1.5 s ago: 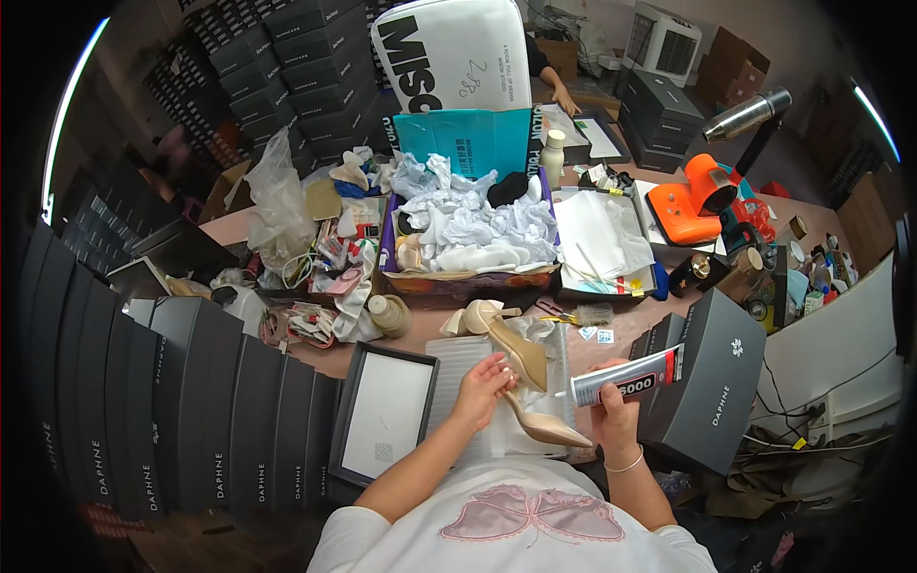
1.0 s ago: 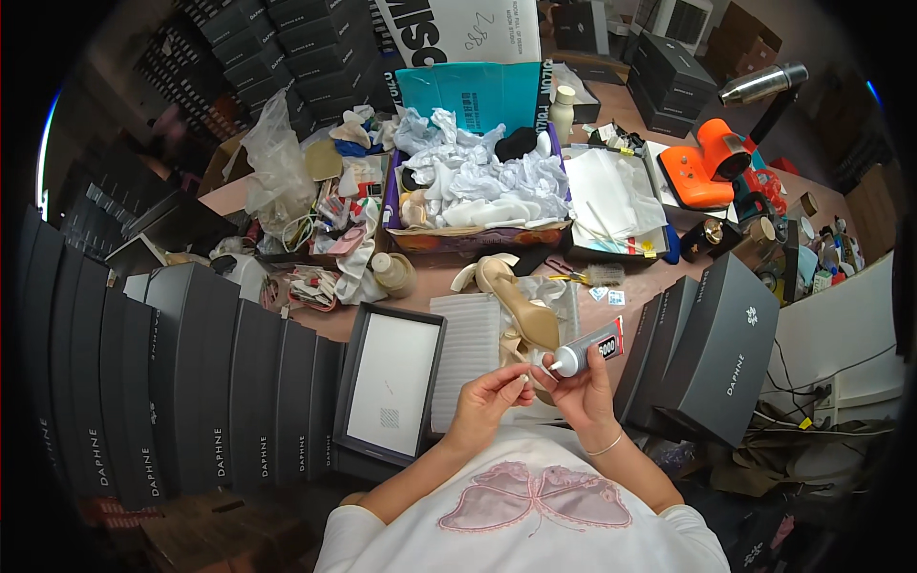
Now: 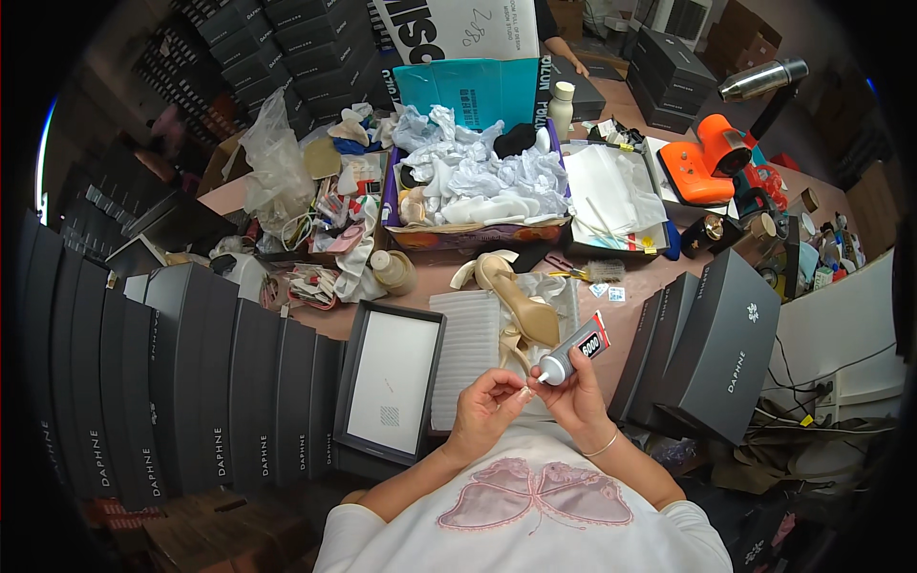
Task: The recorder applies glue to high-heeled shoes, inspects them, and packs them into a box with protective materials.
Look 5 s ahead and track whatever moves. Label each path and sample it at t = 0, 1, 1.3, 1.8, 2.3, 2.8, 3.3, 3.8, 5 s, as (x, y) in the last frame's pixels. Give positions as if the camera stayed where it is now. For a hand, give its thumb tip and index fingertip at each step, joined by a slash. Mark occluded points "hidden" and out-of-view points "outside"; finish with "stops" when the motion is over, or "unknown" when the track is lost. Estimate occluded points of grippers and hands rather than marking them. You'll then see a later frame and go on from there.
silver glue tube: (575, 351) (429, 230) (357, 199) hidden hidden hidden hidden hidden hidden
beige high-heeled shoe: (519, 301) (519, 301) (519, 301) (519, 301) (519, 301) (519, 313) (567, 274) (625, 264) (602, 283)
beige high-heeled shoe: (516, 354) (516, 354) (516, 354) (516, 354) (527, 373) (519, 410) (503, 400) (499, 397) (538, 409)
white fabric shoe bag: hidden hidden hidden (540, 301) (540, 301) (540, 301) (540, 301) (540, 301) (523, 314)
left hand: (524, 396)/(523, 383) (430, 383)/(404, 359) (393, 405)/(378, 395) (369, 380)/(352, 361) (505, 409)/(507, 399) (514, 396)/(514, 385) (516, 412)/(507, 386) (504, 418)/(495, 404) (524, 406)/(522, 381)
right hand: (575, 348)/(554, 353) (423, 251)/(425, 237) (358, 185)/(375, 185) (553, 310)/(562, 293) (538, 403)/(551, 386) (527, 346)/(542, 318) (558, 324)/(572, 281) (596, 279)/(626, 276) (600, 396)/(572, 384)

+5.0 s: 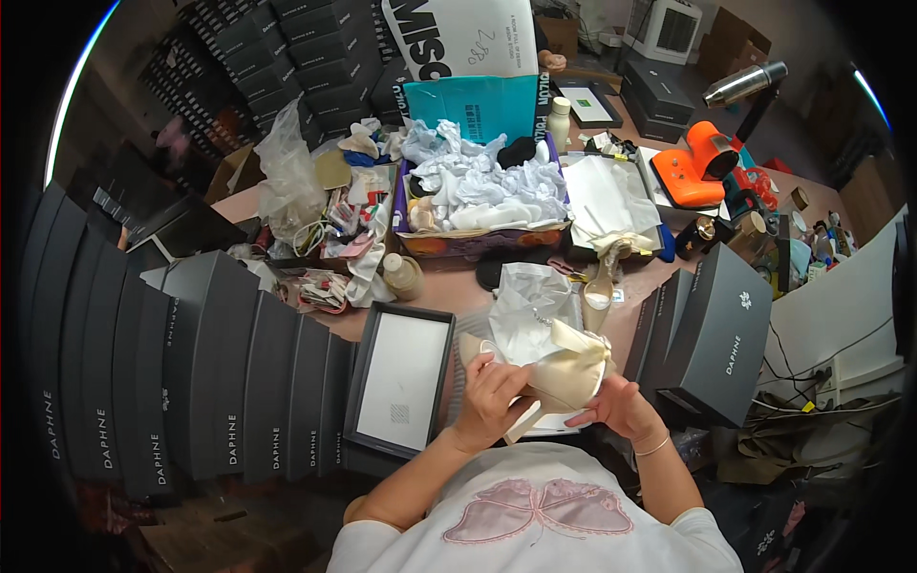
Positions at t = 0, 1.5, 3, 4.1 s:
beige high-heeled shoe: (552, 375) (589, 376) hidden (542, 405)
white fabric shoe bag: (529, 308) (543, 307) (662, 367) (530, 362)
stack of dark Daphne shoe boxes: (711, 337) (711, 337) (734, 336) (759, 324)
left hand: (534, 393)/(532, 367) (535, 341)/(547, 326) (696, 350)/(686, 346) (542, 430)/(505, 391)
right hand: (606, 377)/(578, 369) (657, 374)/(609, 367) (728, 398)/(745, 362) (550, 390)/(535, 379)

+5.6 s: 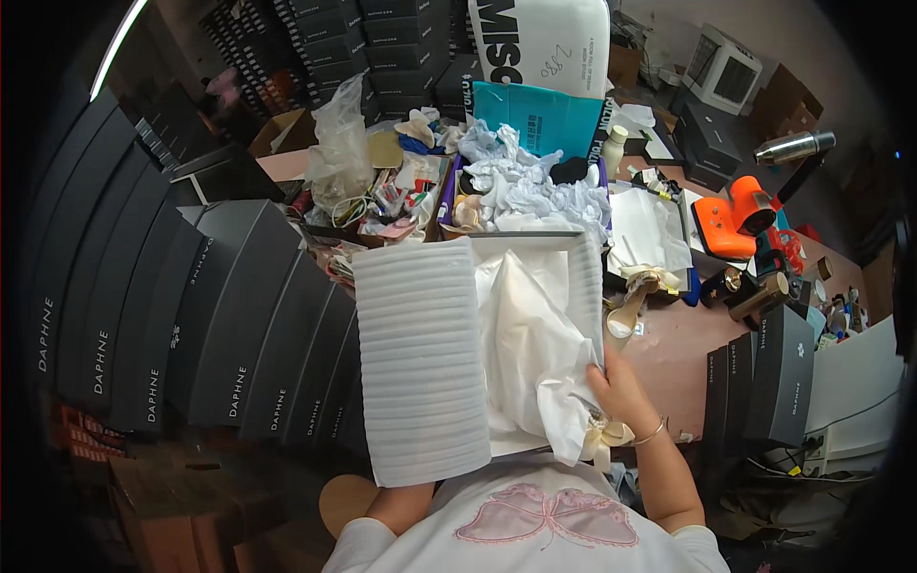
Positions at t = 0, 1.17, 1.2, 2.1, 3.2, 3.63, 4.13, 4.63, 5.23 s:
foam-lined shoe box: (530, 347) (506, 182) stops
dark shoe box lid with white inside: hidden (416, 398) (420, 399) (439, 365) stops
dark shoe box base: hidden (414, 410) (417, 412) (567, 384) stops
beige high-heeled shoe with bow: hidden hidden hidden hidden (545, 372) (519, 396) (505, 361) (554, 372) (512, 411)
white fabric shoe bag: hidden hidden hidden hidden (545, 379) (526, 378) (477, 384) (412, 343) (415, 328)
left hand: (450, 361)/(457, 349) (388, 404)/(370, 404) (391, 405)/(376, 406) (364, 351)/(384, 355) (526, 408)/(521, 380) (509, 398)/(508, 389) (449, 358)/(469, 365) (352, 323)/(370, 324) (527, 340)/(525, 351)
right hand: (593, 366)/(586, 345) (441, 420)/(453, 409) (445, 420)/(458, 407) (488, 442)/(500, 401) (533, 421)/(543, 415) (532, 393)/(538, 384) (518, 412)/(523, 373) (575, 407)/(593, 386) (573, 415)/(567, 399)

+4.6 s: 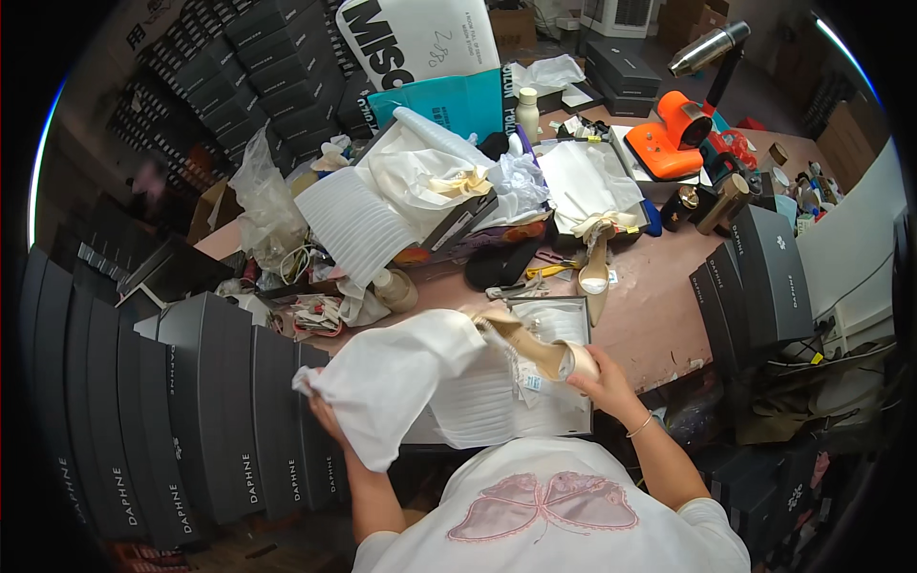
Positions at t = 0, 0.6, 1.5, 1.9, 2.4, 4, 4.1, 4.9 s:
beige high-heeled shoe with bow: (537, 351) (509, 404) (464, 384) (479, 389) (471, 395) (488, 397) (488, 397) (502, 417)
crumpled tissue stuffing: (565, 361) (565, 361) (565, 361) (565, 361) (565, 361) (565, 361) (565, 361) (486, 386)
left hand: (326, 377)/(345, 371) (497, 332)/(502, 341) (468, 360)/(497, 354) (483, 374)/(507, 365) (473, 380)/(494, 362) (491, 384)/(518, 379) (491, 384)/(518, 379) (467, 390)/(510, 387)
right hand: (570, 378)/(581, 351) (568, 388)/(559, 373) (512, 406)/(505, 392) (525, 383)/(522, 371) (497, 408)/(500, 388) (536, 408)/(535, 409) (536, 407)/(534, 410) (497, 390)/(491, 381)

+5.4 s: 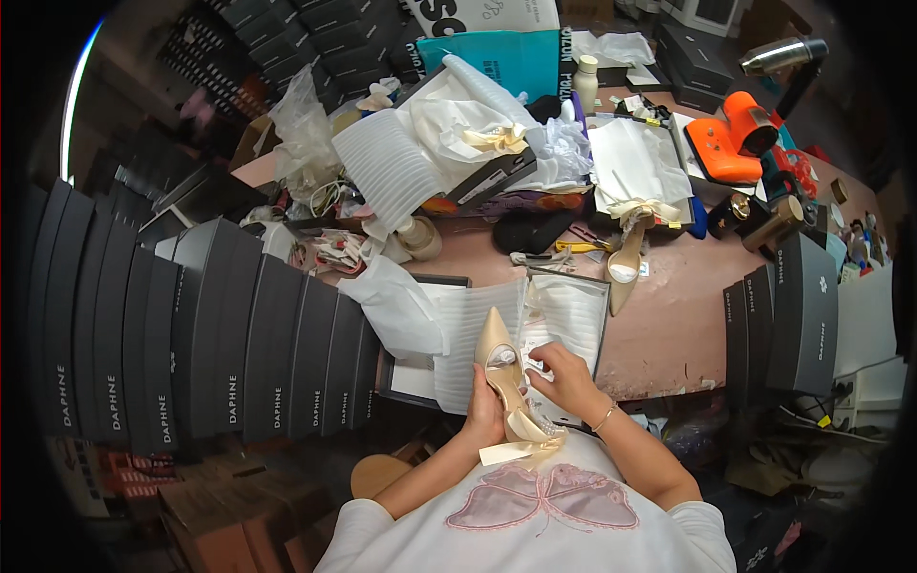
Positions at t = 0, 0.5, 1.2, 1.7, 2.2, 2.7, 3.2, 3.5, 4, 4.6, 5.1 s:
beige high-heeled shoe with bow: (509, 390) (491, 387) (491, 383) (488, 389) (477, 381) (480, 378) (493, 381) (478, 385) (477, 384) (476, 389) (488, 385)
white toe insert: hidden (543, 325) (543, 325) (543, 325) (543, 325) (535, 322) (482, 360) (480, 358) (480, 358) hidden hidden
crumpled tissue stuffing: (502, 357) (543, 347) hidden hidden hidden hidden (542, 330) (539, 333) (496, 361) (480, 359) (495, 351)
left hand: (475, 361)/(511, 363) (463, 360)/(497, 363) (459, 356)/(495, 353) (465, 308)/(477, 315) (454, 305)/(462, 305) (462, 320)/(492, 312) (490, 369)/(494, 355) (483, 361)/(501, 376) (483, 361)/(503, 365) (468, 362)/(496, 368) (488, 362)/(513, 375)
right hand: (524, 376)/(525, 359) (542, 373)/(546, 357) (463, 380)/(478, 359) (445, 359)/(459, 326) (429, 361)/(448, 326) (549, 329)/(550, 316) (504, 363)/(507, 357) (540, 346)/(542, 331) (505, 374)/(512, 356) (538, 341)/(544, 326) (492, 357)/(508, 322)

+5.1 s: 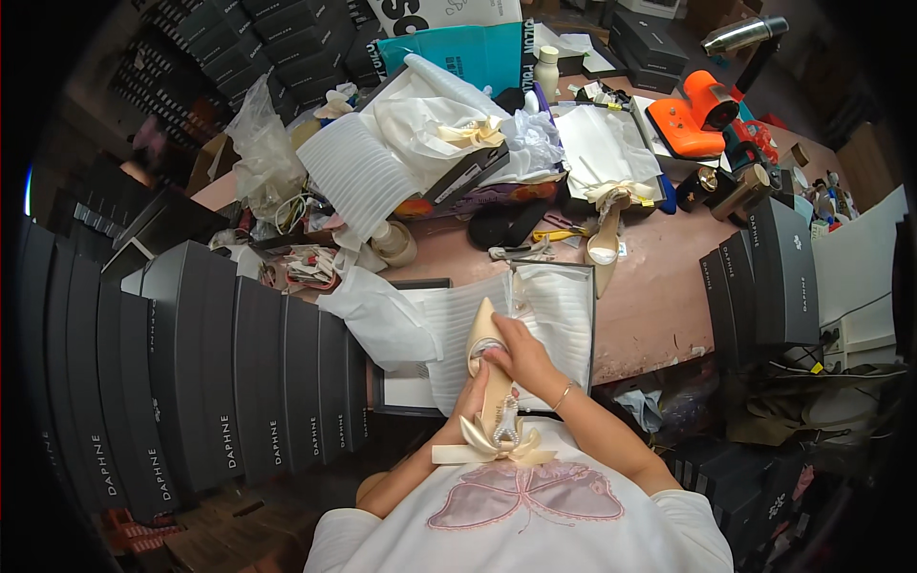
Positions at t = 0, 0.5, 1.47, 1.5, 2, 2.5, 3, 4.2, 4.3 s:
white ribbed foam sheet: (454, 328) (545, 339) (596, 332) stops
beige high-heeled shoe with bow: (494, 384) (423, 354) stops
beige high-heeled shoe with bow: hidden hidden (512, 308) (507, 309) (505, 340) (495, 325) (562, 346) (500, 374) (492, 372)
white fabric shoe bag: hidden hidden (517, 305) (513, 306) (506, 337) (490, 316) (457, 247) (367, 307) (367, 307)
crumpled tissue stuffing: hidden hidden hidden hidden hidden hidden (570, 354) (509, 357) (548, 309)
left hand: (483, 362)/(509, 371) (525, 347)/(506, 320) (509, 339)/(515, 330) (501, 338)/(507, 328) (511, 346)/(514, 331) (441, 322)/(464, 297) (349, 225)/(383, 208) (466, 352)/(502, 351) (459, 348)/(497, 350)
right hand: (488, 355)/(498, 318) (580, 333)/(582, 326) (550, 350)/(548, 335) (547, 358)/(544, 344) (519, 303)/(523, 292) (530, 369)/(538, 328) (581, 353)/(585, 323) (509, 365)/(516, 342) (538, 327)/(548, 305)

